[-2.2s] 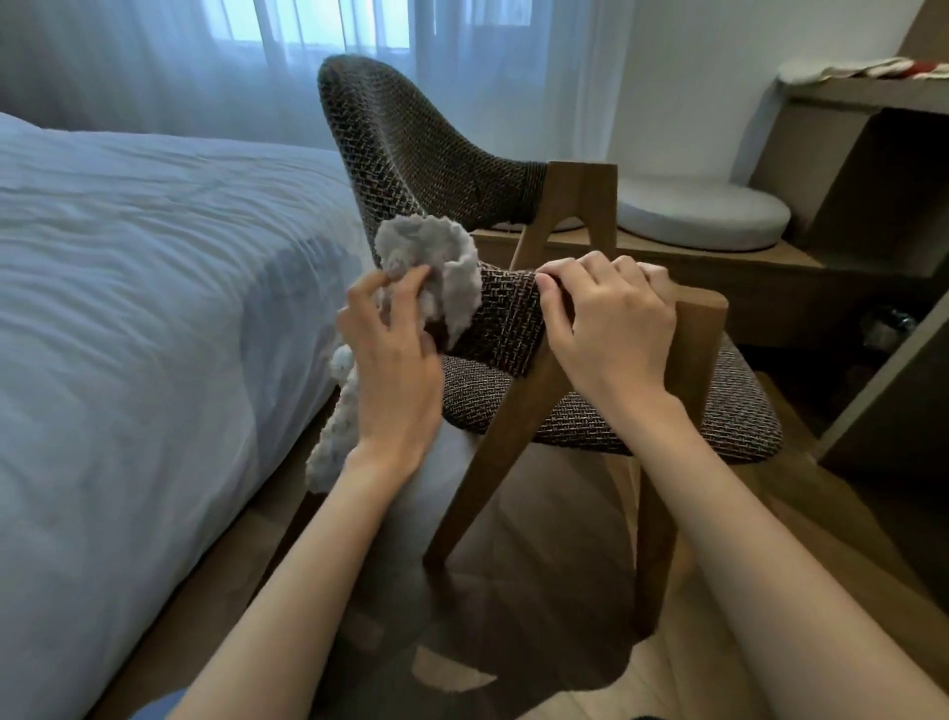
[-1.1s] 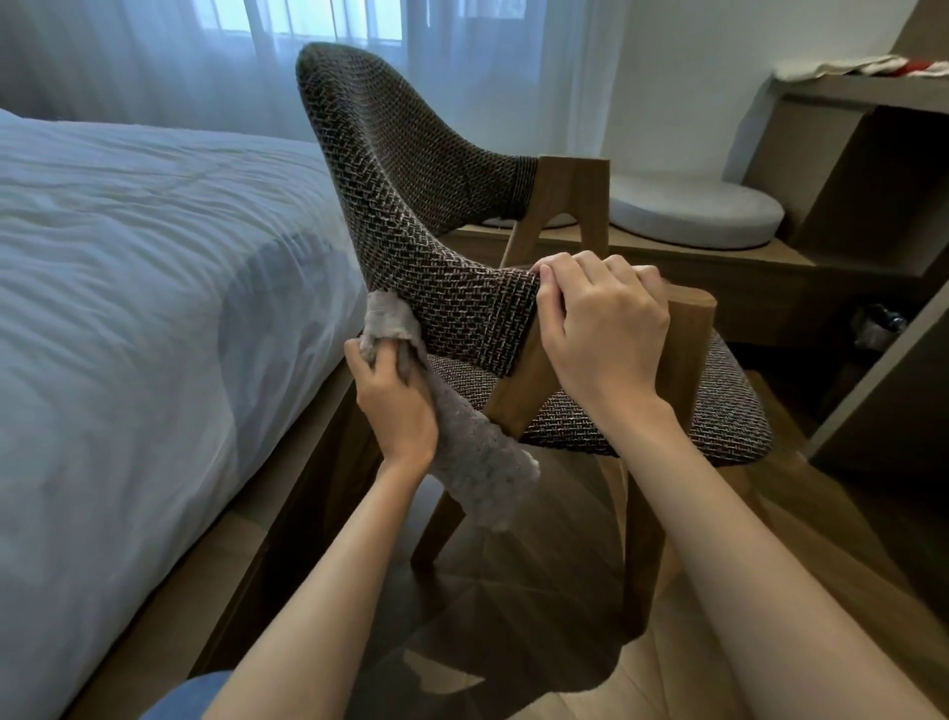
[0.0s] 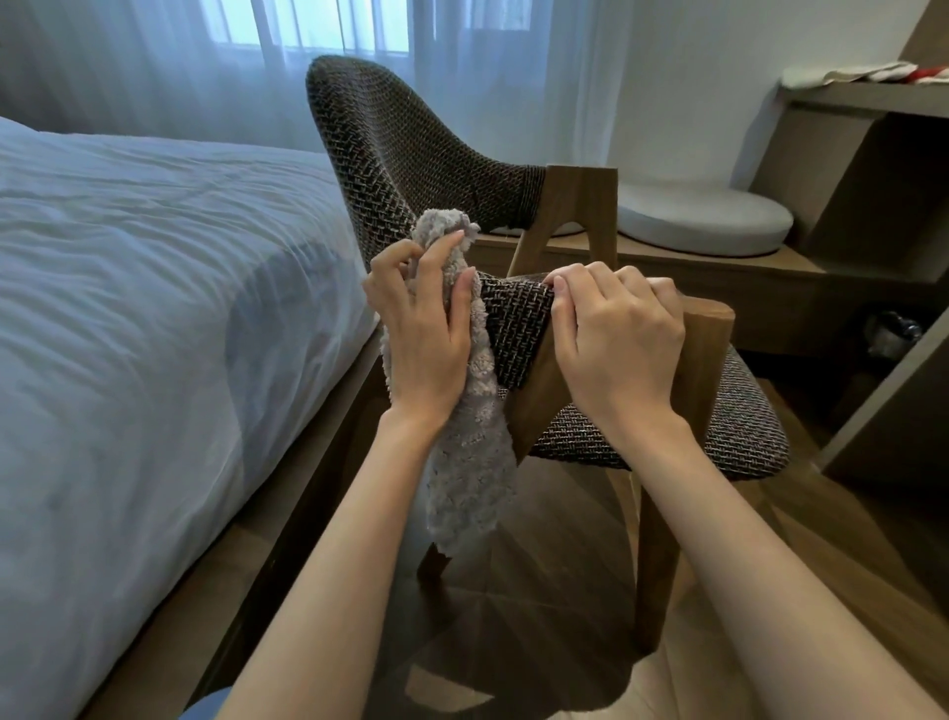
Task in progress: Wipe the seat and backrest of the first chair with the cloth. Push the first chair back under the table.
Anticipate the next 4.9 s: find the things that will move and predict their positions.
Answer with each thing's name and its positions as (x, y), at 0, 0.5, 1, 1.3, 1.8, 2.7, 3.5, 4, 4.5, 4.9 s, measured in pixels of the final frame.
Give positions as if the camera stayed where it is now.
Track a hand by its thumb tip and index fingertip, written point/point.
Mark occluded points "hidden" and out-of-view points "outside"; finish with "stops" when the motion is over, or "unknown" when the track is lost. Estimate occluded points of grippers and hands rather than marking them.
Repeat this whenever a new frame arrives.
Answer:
gray fluffy cloth: (469, 401) (457, 419) (472, 436) (420, 351) (472, 465) (442, 368) (501, 535) (501, 391) (447, 277) outside
woven upholstered wooden chair: (537, 334) (538, 334) (539, 337) (541, 342) (538, 350) (540, 335) (531, 329) (543, 317) (535, 259) (535, 240)
left hand: (459, 268)/(450, 240) (389, 293)/(380, 300) (389, 333)/(378, 313) (347, 188)/(321, 163) (396, 341)/(387, 324) (463, 328)/(426, 296) (458, 444)/(445, 417) (467, 320)/(467, 315) (464, 193)/(470, 202) outside
right hand: (568, 272)/(564, 282) (568, 270)/(563, 279) (568, 273)/(565, 279) (570, 272)/(567, 279) (567, 274)/(568, 281) (579, 271)/(567, 269) (619, 257)/(613, 288) (628, 249)/(618, 298) (600, 256)/(589, 287) outside

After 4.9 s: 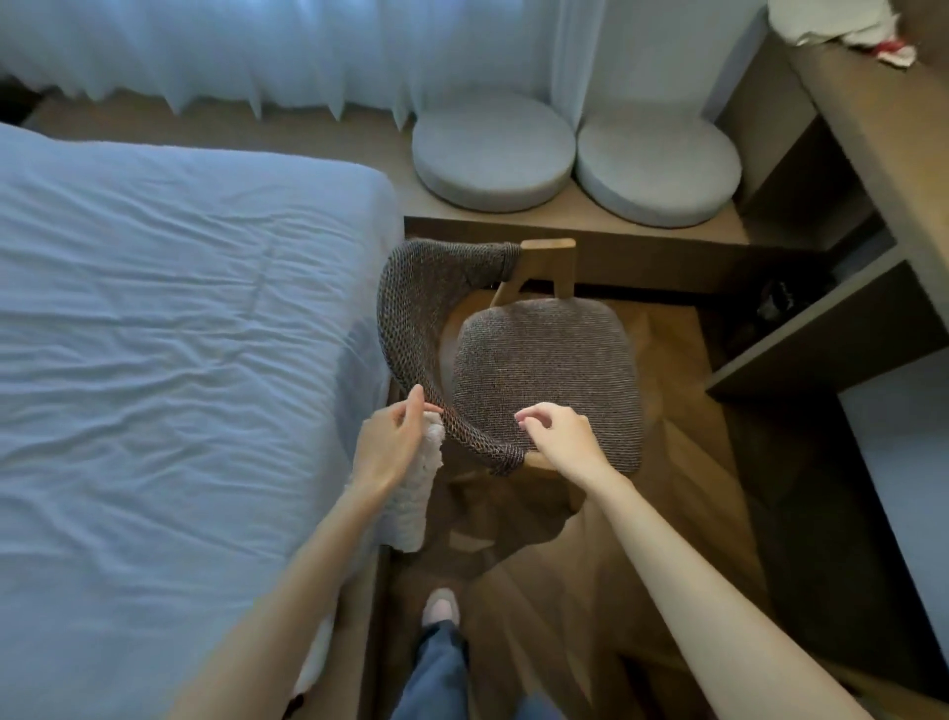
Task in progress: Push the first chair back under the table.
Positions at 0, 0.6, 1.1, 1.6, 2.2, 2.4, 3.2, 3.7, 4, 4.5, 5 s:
gray fluffy cloth: (414, 482) (392, 413) (379, 372) (406, 368) (573, 346) (557, 342) (583, 207) (589, 263) (574, 272) (524, 275) (502, 276)
woven upholstered wooden chair: (512, 364) (512, 364) (503, 353) (516, 340) (653, 321) (688, 321) (701, 320) (678, 312) (654, 310) (621, 311) (621, 311)
left hand: (420, 387)/(444, 412) (382, 324)/(360, 325) (412, 334)/(389, 316) (440, 335)/(413, 301) (609, 318)/(571, 287) (611, 327)/(610, 294) (619, 255)/(654, 240) (620, 268)/(643, 253) (618, 264)/(639, 247) (567, 235)/(583, 235) (503, 256)/(539, 242)
right hand: (521, 418)/(507, 422) (443, 308)/(433, 296) (373, 279)/(376, 259) (407, 288)/(405, 270) (580, 270)/(570, 256) (616, 273)/(605, 255) (616, 275)/(646, 271) (621, 263)/(646, 285) (620, 265)/(649, 291) (536, 272)/(550, 275) (525, 273)/(520, 270)

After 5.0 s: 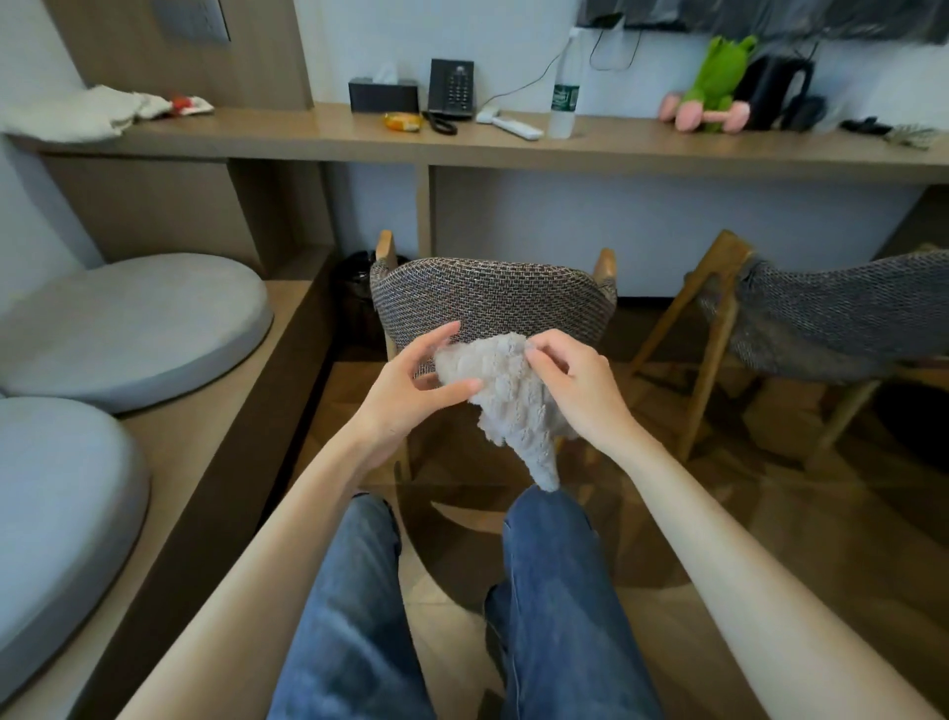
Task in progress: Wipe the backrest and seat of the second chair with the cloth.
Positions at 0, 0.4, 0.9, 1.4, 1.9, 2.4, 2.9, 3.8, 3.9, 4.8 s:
gray fluffy cloth: (512, 398) (454, 442) (452, 445) (462, 423) (448, 414) (465, 410) (459, 395) (479, 416) (457, 419) (542, 276)
left hand: (482, 385)/(464, 324) (448, 364)/(434, 378) (455, 368)/(430, 393) (392, 391)/(401, 396) (429, 369)/(426, 363) (457, 364)/(478, 362) (443, 367)/(461, 360) (456, 374)/(440, 363) (448, 374)/(408, 343) (469, 290)/(466, 250)
right hand: (527, 349)/(519, 357) (480, 396)/(484, 393) (461, 408)/(472, 400) (545, 355)/(539, 364) (489, 357)/(491, 348) (479, 327)/(470, 329) (491, 361)/(509, 343) (519, 337)/(545, 321) (486, 386)/(524, 324) (515, 284)/(529, 283)

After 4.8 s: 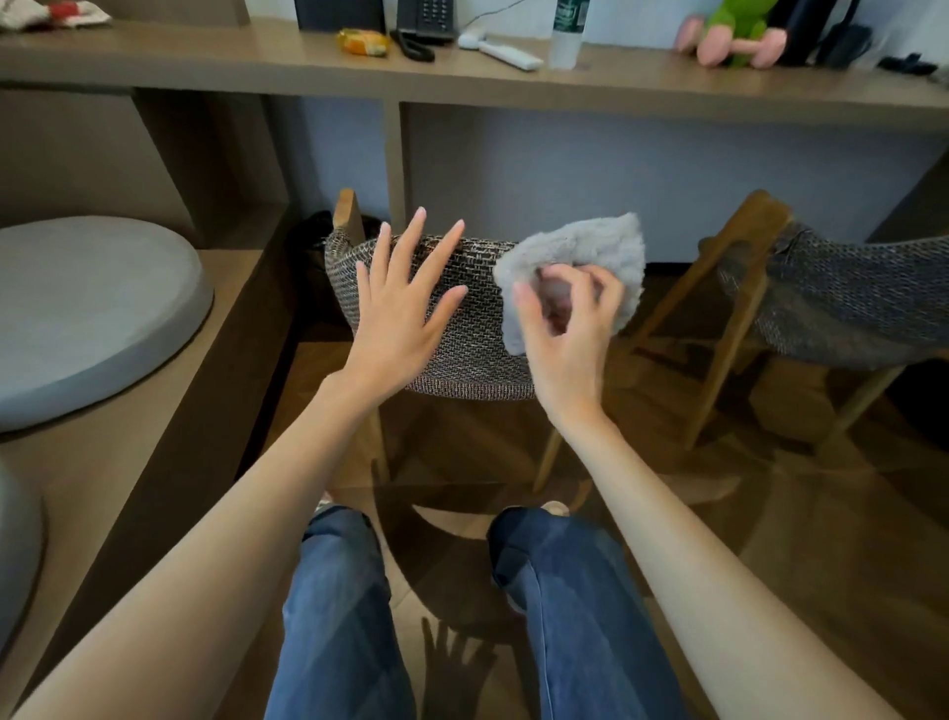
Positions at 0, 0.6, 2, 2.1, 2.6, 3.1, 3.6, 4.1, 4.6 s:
gray fluffy cloth: (571, 267) (537, 308) (562, 298) (563, 305) (557, 355) (560, 358) (589, 334) (607, 333) (576, 380)
left hand: (460, 285)/(456, 225) (443, 271)/(452, 233) (488, 287)/(497, 237) (493, 284)/(512, 236) (500, 280)/(523, 230) (511, 298)/(548, 235) (535, 307)/(577, 246) stops
right hand: (531, 280)/(548, 276) (519, 326)/(528, 309) (550, 298)/(577, 292) (540, 311)/(569, 301) (547, 355)/(573, 347) (532, 360)/(561, 355) (573, 339)/(602, 327) (621, 311)/(630, 306) (575, 375)/(599, 365)

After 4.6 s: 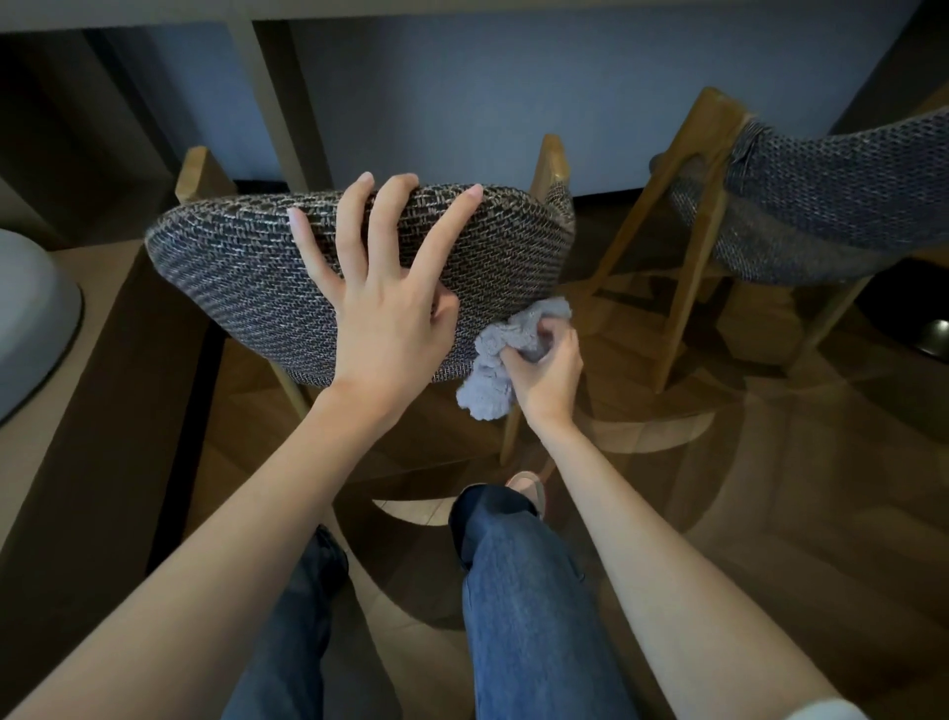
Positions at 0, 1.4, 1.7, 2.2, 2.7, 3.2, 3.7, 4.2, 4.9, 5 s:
gray fluffy cloth: (507, 353) (538, 334) (566, 269) (525, 341) (421, 320) (347, 396) (248, 276) (359, 372) (224, 286) (233, 291)
left hand: (423, 270)/(456, 181) (428, 270)/(460, 182) (425, 270)/(457, 181) (413, 283)/(448, 186) (269, 312)/(261, 204) (369, 477)/(318, 355) (252, 314)/(191, 239) (336, 398)/(334, 356) (208, 317)/(173, 248) (212, 327)/(189, 261)
right hand: (505, 348)/(532, 331) (552, 315)/(564, 293) (582, 261)/(592, 225) (544, 316)/(556, 281) (411, 342)/(424, 307) (390, 395)/(353, 356) (307, 282)/(271, 214) (392, 377)/(387, 348) (261, 278)/(255, 245) (281, 297)/(277, 269)

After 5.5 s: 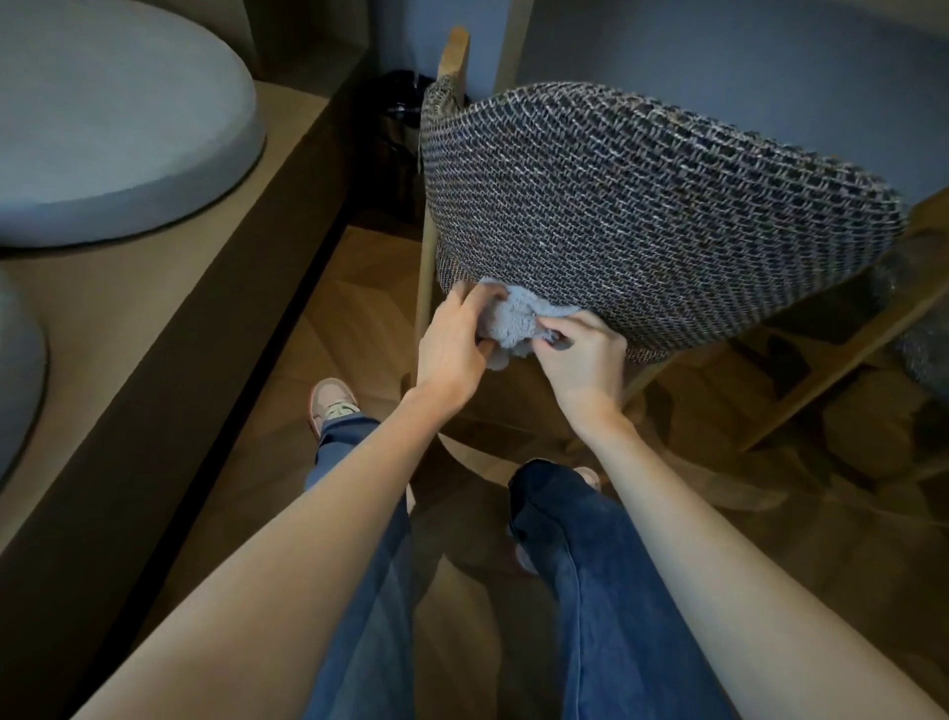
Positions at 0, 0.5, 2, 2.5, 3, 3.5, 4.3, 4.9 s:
gray fluffy cloth: (515, 318) (490, 240) (448, 192) (420, 178) (424, 200) (485, 209) (537, 224) (535, 314)
left hand: (491, 343)/(501, 294) (463, 284)/(436, 221) (434, 157)/(411, 150) (415, 155)/(398, 149) (421, 183)/(408, 179) (473, 161)/(439, 164) (516, 174)/(477, 170) (556, 330)/(509, 322)
right hand: (540, 337)/(542, 318) (627, 271)/(605, 232) (648, 144)/(653, 87) (647, 144)/(652, 87) (647, 140)/(653, 87) (648, 147)/(655, 85) (697, 156)/(701, 86) (779, 145)/(766, 132)

